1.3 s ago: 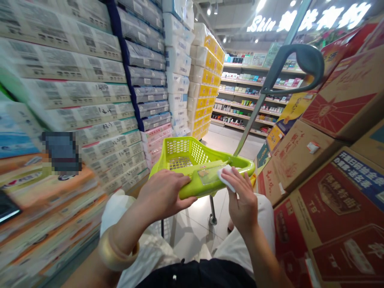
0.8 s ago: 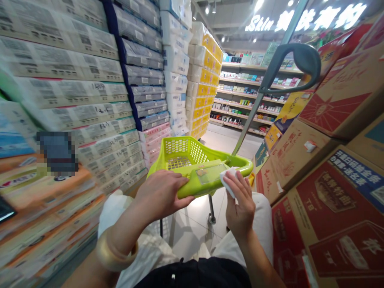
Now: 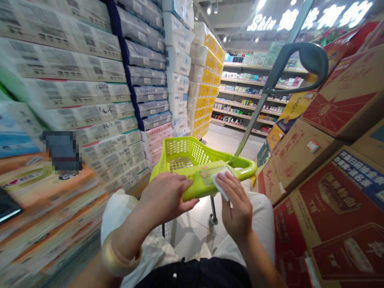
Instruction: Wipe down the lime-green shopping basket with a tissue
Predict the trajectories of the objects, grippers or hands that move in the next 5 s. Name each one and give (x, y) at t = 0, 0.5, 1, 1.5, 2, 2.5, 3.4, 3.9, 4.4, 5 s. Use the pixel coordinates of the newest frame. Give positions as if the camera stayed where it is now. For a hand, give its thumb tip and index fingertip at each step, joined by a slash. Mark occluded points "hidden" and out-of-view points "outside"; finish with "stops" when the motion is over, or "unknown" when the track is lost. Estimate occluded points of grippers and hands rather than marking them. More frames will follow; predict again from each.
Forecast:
lime-green wheeled shopping basket: (194, 166) (195, 165) (198, 166) (202, 166) (201, 167) (196, 161) (193, 161) stops
white tissue: (221, 182) (203, 182) (217, 173) (231, 173) (229, 184) (226, 186) (239, 182) (246, 183) (234, 186) (220, 185)
left hand: (196, 199)/(187, 194) (198, 201)/(189, 195) (199, 203)/(190, 197) (197, 201)/(192, 192) (198, 190)/(198, 162) (222, 197)/(221, 170) (208, 195)/(209, 171) (203, 195)/(206, 172) stops
right hand: (223, 195)/(213, 182) (214, 190)/(200, 181) (222, 180)/(209, 173) (231, 181)/(219, 172) (236, 193)/(225, 181) (237, 194)/(226, 183) (241, 191)/(233, 183) (244, 190)/(238, 183) (235, 195)/(227, 188) (224, 192)/(211, 182)

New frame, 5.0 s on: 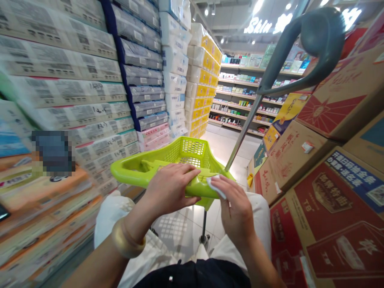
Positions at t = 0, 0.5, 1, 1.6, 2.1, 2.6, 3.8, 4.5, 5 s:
lime-green wheeled shopping basket: (186, 162) (185, 163) (184, 163) (182, 166) (185, 169) (182, 166) (187, 167) (193, 167) (194, 168)
white tissue: (215, 186) (228, 183) (226, 190) (224, 193) (222, 197) (217, 212) (210, 188) (196, 183) (197, 182)
left hand: (197, 196)/(200, 174) (194, 198)/(197, 175) (192, 199)/(191, 177) (184, 192)/(187, 180) (182, 175)/(185, 157) (217, 180)/(218, 168) (204, 189)/(210, 183) (191, 185)/(188, 178) (192, 184)/(188, 181)
right hand: (220, 193)/(207, 183) (230, 192)/(219, 184) (231, 195)/(223, 190) (230, 202)/(222, 198) (225, 206)/(218, 200) (219, 208)/(211, 204) (211, 191)/(202, 184) (193, 198)/(206, 172) (193, 193)/(189, 192)

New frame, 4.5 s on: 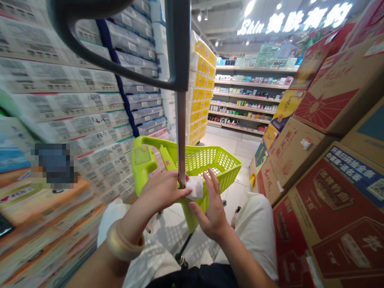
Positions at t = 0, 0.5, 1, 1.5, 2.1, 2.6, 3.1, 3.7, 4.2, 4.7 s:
right hand: (193, 202)/(203, 175) (192, 197)/(187, 197) (244, 201)/(249, 194) (251, 204)/(251, 200) (252, 204)/(251, 199) (253, 207)/(252, 203) (254, 209)/(253, 208) (254, 209)/(256, 207) (249, 276)/(250, 277) unknown

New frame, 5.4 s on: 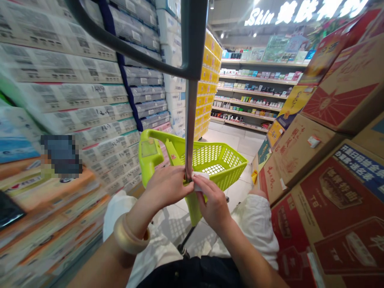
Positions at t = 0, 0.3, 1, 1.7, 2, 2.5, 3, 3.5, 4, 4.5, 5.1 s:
lime-green wheeled shopping basket: (196, 167) (196, 168) (195, 170) (194, 170) (194, 170) (194, 170) (193, 170) (196, 172) (199, 171) (194, 175) (192, 175)
white tissue: (200, 179) (198, 177) (207, 179) (207, 186) (200, 193) (210, 189) (204, 187) (192, 184) (206, 183) stops
left hand: (192, 183)/(189, 180) (189, 185)/(185, 187) (186, 186)/(182, 188) (185, 186)/(182, 189) (185, 186)/(181, 189) (186, 187)/(181, 189) (185, 189)/(179, 192) (163, 164)/(155, 143) (197, 190)/(207, 170) (190, 191)/(189, 191) (191, 192)/(189, 194)
right hand: (201, 189)/(192, 177) (207, 186)/(197, 179) (210, 188)/(200, 177) (209, 195)/(201, 184) (206, 201)/(197, 193) (212, 194)/(204, 186) (210, 194)/(201, 184) (203, 192)/(192, 181) (209, 192)/(200, 180) (212, 192)/(204, 181) (210, 193)/(201, 182)

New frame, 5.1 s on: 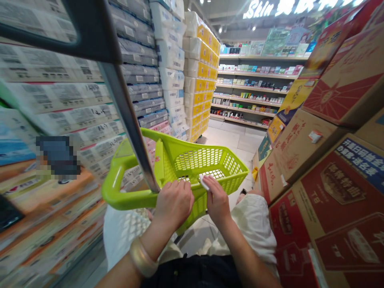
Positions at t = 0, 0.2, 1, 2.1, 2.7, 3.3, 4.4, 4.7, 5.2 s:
white tissue: (204, 182) (197, 185) (194, 187) (196, 186) (204, 182) (202, 184) (201, 184) (197, 185) (206, 183)
left hand: (189, 191)/(187, 193) (188, 189)/(187, 193) (187, 190)/(188, 193) (187, 191)/(187, 194) (188, 191)/(187, 194) (188, 191)/(187, 195) (187, 191)/(187, 194) (184, 189)/(184, 192) (175, 182)/(174, 181)

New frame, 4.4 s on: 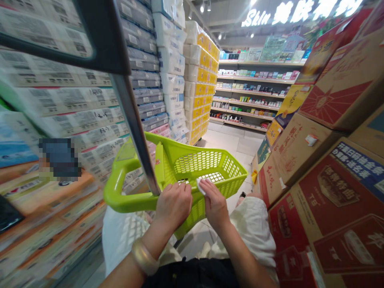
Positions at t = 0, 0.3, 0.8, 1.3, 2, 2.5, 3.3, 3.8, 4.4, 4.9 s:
lime-green wheeled shopping basket: (189, 176) (189, 176) (187, 177) (185, 175) (183, 177) stops
white tissue: (200, 186) (196, 187) (205, 185) (217, 185) (204, 189) (218, 186) (221, 188) (232, 186) (214, 191) (210, 191)
left hand: (187, 193)/(187, 196) (184, 191)/(184, 194) (175, 184)/(174, 183) (195, 195)/(197, 182) (193, 200)/(197, 183) (193, 200)/(196, 184) stops
right hand: (207, 195)/(197, 184) (206, 195)/(195, 184) (210, 193)/(201, 183) (216, 192)/(208, 182) (212, 197)/(203, 186) (220, 195)/(212, 184) (225, 195)/(217, 185) (232, 194)/(225, 183) (223, 199)/(214, 187) (220, 199)/(211, 189)

